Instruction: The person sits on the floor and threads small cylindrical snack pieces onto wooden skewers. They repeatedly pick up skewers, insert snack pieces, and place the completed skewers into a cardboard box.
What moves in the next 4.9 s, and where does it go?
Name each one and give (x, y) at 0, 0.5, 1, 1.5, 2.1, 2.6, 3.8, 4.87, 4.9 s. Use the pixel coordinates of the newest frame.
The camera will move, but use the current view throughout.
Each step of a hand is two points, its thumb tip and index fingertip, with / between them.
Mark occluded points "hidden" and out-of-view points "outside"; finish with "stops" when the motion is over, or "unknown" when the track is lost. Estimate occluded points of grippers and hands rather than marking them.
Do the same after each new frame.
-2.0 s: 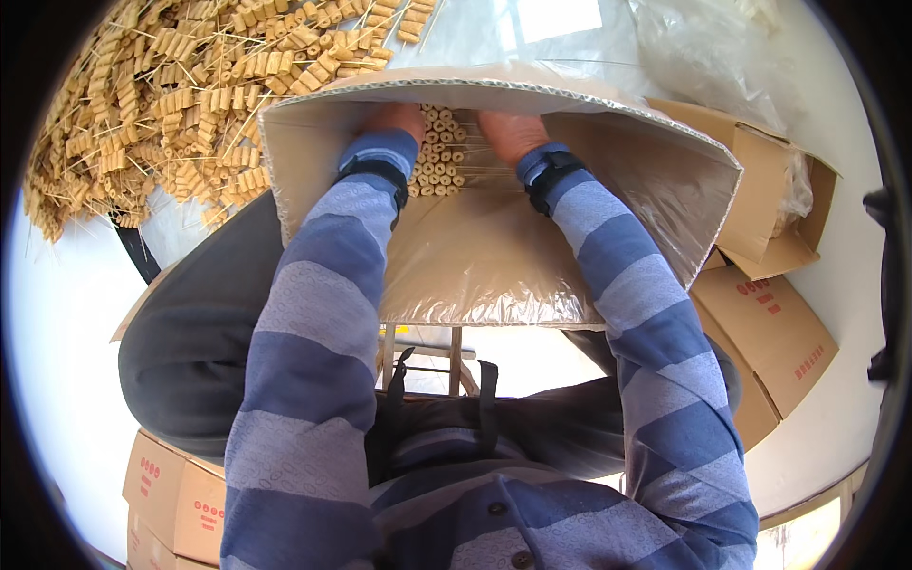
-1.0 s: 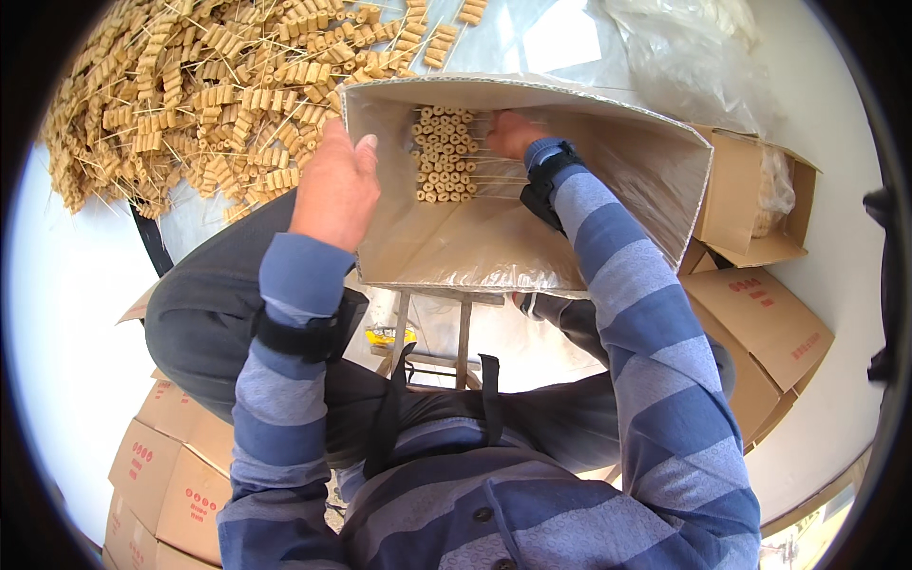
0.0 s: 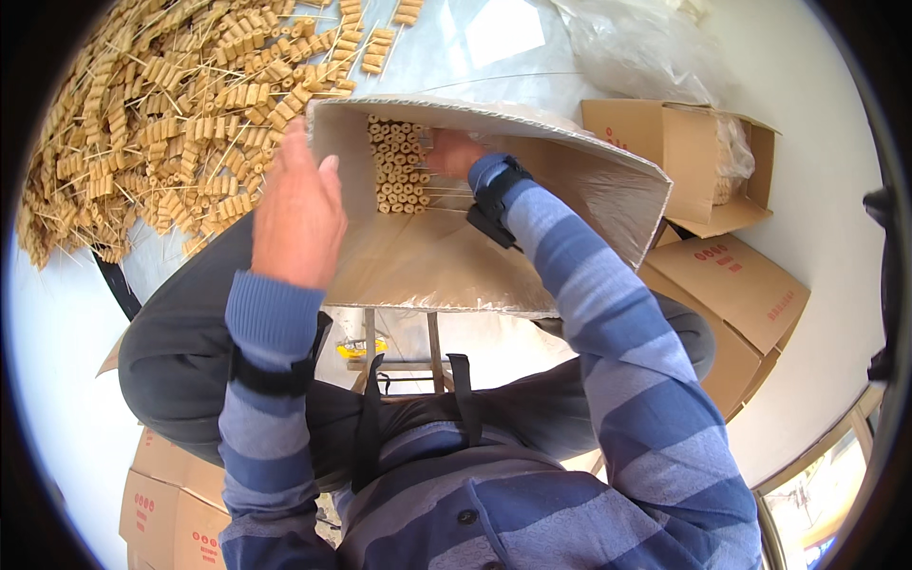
open cardboard box with plastic liner: (482, 204) (476, 201) (472, 213) (476, 211) (481, 210) (494, 170) (475, 117) (451, 126) (451, 125)
left hand: (333, 148)/(306, 121) (433, 161)/(445, 131) (404, 159)/(415, 141) (397, 170)/(415, 144) (418, 153)/(418, 143) (279, 69)/(285, 14) (245, 221)/(251, 222) (228, 245)/(224, 233) (227, 243)/(225, 234)
right hand: (426, 159)/(430, 156) (517, 186)/(520, 176) (524, 198)/(534, 179) (502, 178)/(512, 167) (521, 211)/(528, 204) (515, 223)/(511, 215) (545, 249)/(537, 228) (485, 275)/(474, 242) (484, 273)/(472, 241)

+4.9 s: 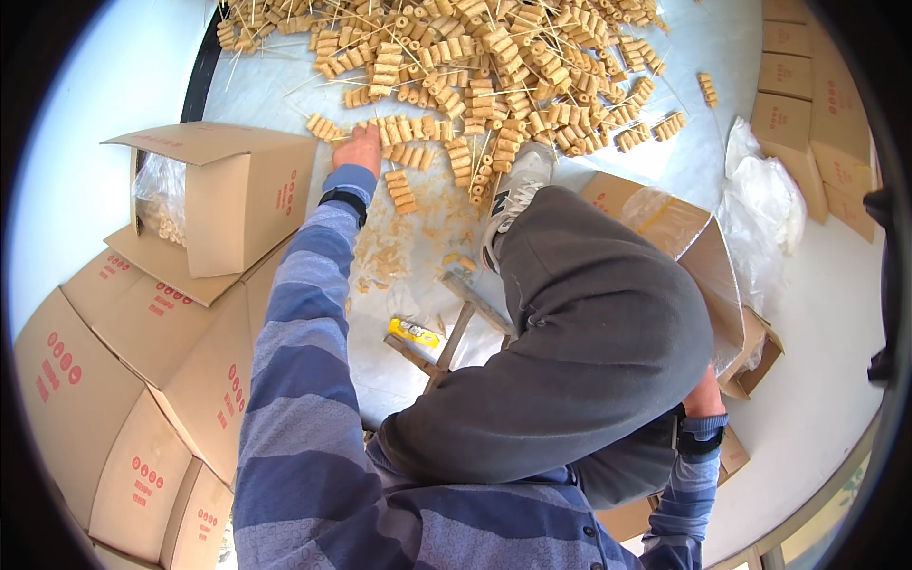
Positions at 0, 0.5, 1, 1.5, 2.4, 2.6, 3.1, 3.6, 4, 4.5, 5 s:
open cardboard box with plastic liner: (691, 256) (689, 255) (684, 255) (688, 258) (685, 262) (687, 259) (680, 301) stops
bunch of snack skewers: (388, 130) (375, 132) (317, 117) (341, 131) (405, 151) (408, 163) (385, 118) (704, 449) (680, 461) (683, 499) (670, 496)
left hand: (368, 143)/(370, 133) (368, 161)/(361, 157) (347, 146)/(344, 145) (342, 167)/(339, 162) (358, 159)/(369, 147) (365, 164)/(365, 159) (347, 179)/(340, 171) (598, 521)/(608, 499) (605, 508)/(605, 493) (647, 557)/(685, 476) (656, 539)/(696, 484)
right hand: (663, 352)/(664, 329) (671, 347)/(666, 331) (668, 347)/(666, 330) (654, 357)/(657, 336) (654, 358)/(655, 336) (659, 356)/(659, 335) (683, 360)/(685, 340) (598, 528)/(580, 488) (631, 514)/(603, 500) (641, 510)/(613, 513) (634, 498)/(607, 502)

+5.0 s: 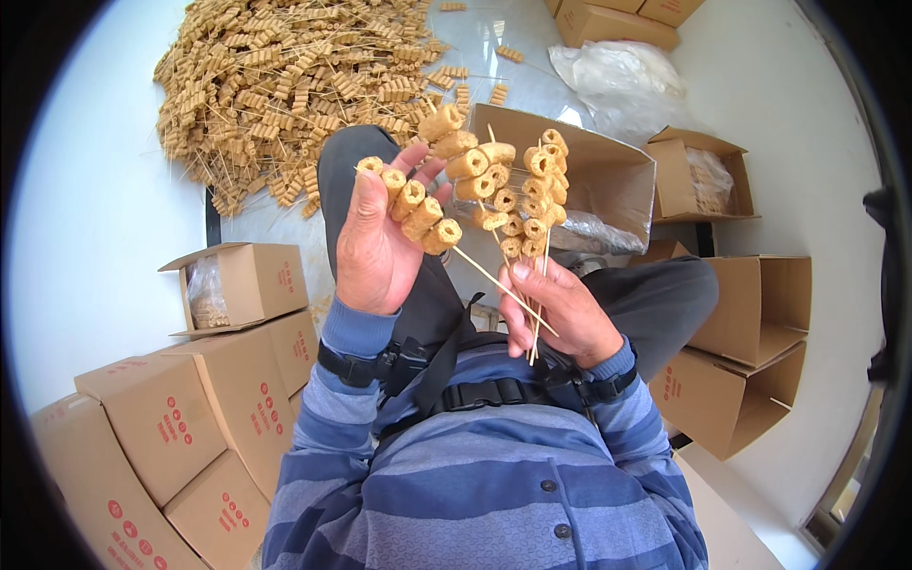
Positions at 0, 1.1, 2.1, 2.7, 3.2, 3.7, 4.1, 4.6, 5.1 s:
bunch of snack skewers: (482, 202) (497, 222) (471, 245) (450, 244) (456, 236) (449, 241) (433, 246) (443, 242) (444, 244)
left hand: (358, 171)/(398, 149) (417, 190)/(444, 156) (393, 210)/(465, 192) (382, 197)/(450, 188) (383, 199)/(450, 184) (378, 211)/(449, 192) (374, 209)/(440, 192) (373, 209)/(439, 185) (379, 206)/(454, 185)
right hand: (516, 263)/(498, 286) (508, 257)/(491, 276) (495, 290)/(469, 312) (526, 248)/(509, 264) (500, 256)/(497, 266) (488, 267)/(478, 284) (506, 264)/(492, 280) (505, 283)/(487, 308) (502, 279)/(495, 275)

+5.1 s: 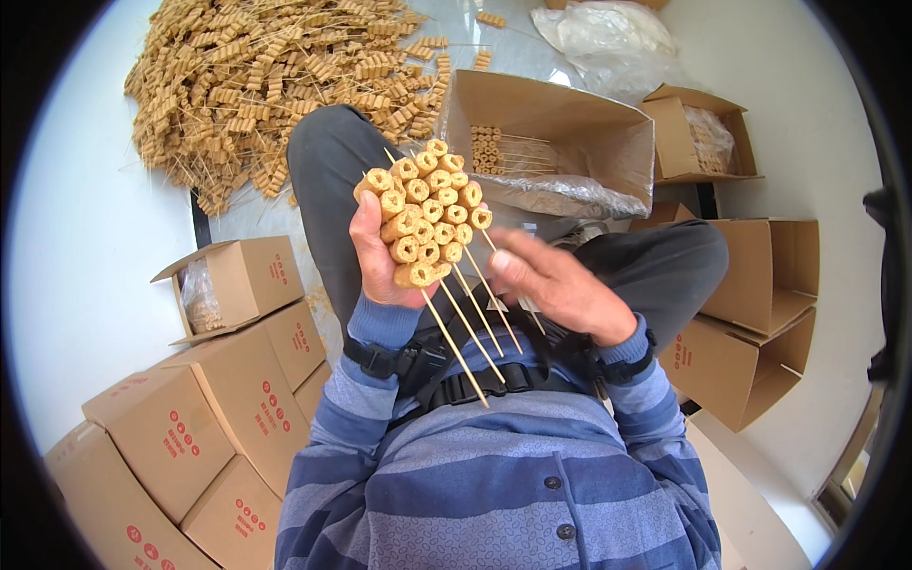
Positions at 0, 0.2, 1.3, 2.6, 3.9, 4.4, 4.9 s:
bunch of snack skewers: (429, 222) (431, 197) (553, 128) (563, 204) hidden hidden hidden
single snack skewer: hidden hidden hidden hidden (348, 250) (370, 249) (323, 231)
left hand: (353, 189)/(435, 157) (371, 174)/(442, 141) (577, 137)/(552, 97) (566, 212)/(574, 194) (324, 275)/(322, 275) (378, 261)/(359, 261) (325, 240)/(310, 224)
right hand: (496, 256)/(490, 250) (442, 284)/(498, 149) (613, 217)/(619, 186) (632, 205)/(631, 187) (592, 189)/(584, 188) (545, 185)/(544, 180) (390, 76)/(349, 58)

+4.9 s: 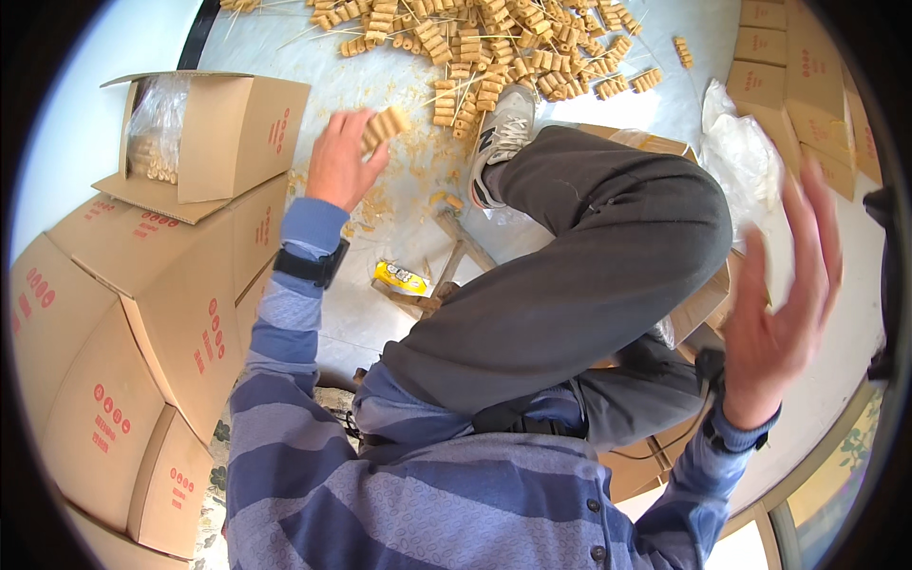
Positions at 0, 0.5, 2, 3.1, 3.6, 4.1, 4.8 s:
single snack skewer: (382, 128) (562, 96) (674, 44) (666, 39) (662, 33) (667, 34) outside
bunch of snack skewers: hidden hidden (467, 97) (456, 93) (442, 73) (423, 90) (522, 7)
left hand: (381, 144)/(373, 112) (470, 117)/(460, 68) (386, 139)/(381, 145) (478, 118)/(429, 89) (450, 112)/(420, 71) (434, 114)/(412, 113) (486, 7)/(537, 49)
right hand: (757, 230)/(780, 182) (666, 153)/(654, 134) (724, 132)/(721, 124) (717, 128)/(718, 123) (711, 128)/(715, 120) (721, 130)/(722, 125) (749, 87)/(691, 115)

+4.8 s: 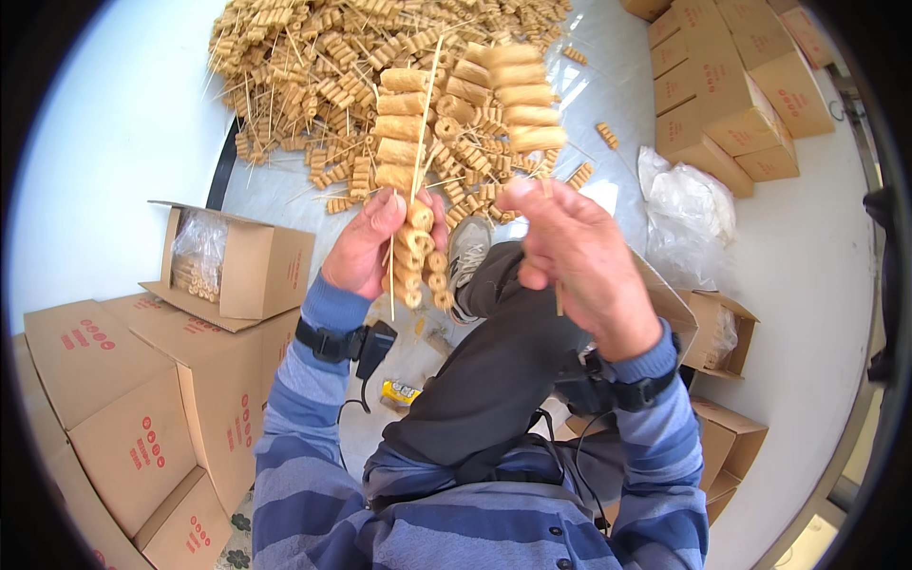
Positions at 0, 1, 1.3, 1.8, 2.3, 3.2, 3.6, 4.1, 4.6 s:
single snack skewer: (526, 103) (639, 285) (646, 303) (730, 299) (558, 412) (667, 420) (659, 434) (661, 423) (655, 415)
bunch of snack skewers: (420, 178) (525, 311) (533, 320) (584, 340) (507, 330) (610, 358) (606, 387) (598, 400) (587, 392)
left hand: (390, 193)/(429, 204) (465, 327)/(516, 372) (472, 361)/(526, 386) (503, 419)/(542, 399) (495, 391)/(507, 386) (570, 385)/(588, 326) (592, 383)/(602, 336) (558, 380)/(604, 384) (551, 372)/(604, 347)
right hand: (524, 175)/(504, 211) (501, 372)/(479, 362) (517, 368)/(498, 369) (663, 290)/(640, 291) (609, 412)/(619, 400) (607, 427)/(589, 443) (599, 447)/(573, 447) (605, 447)/(572, 452) (595, 445)/(569, 458)

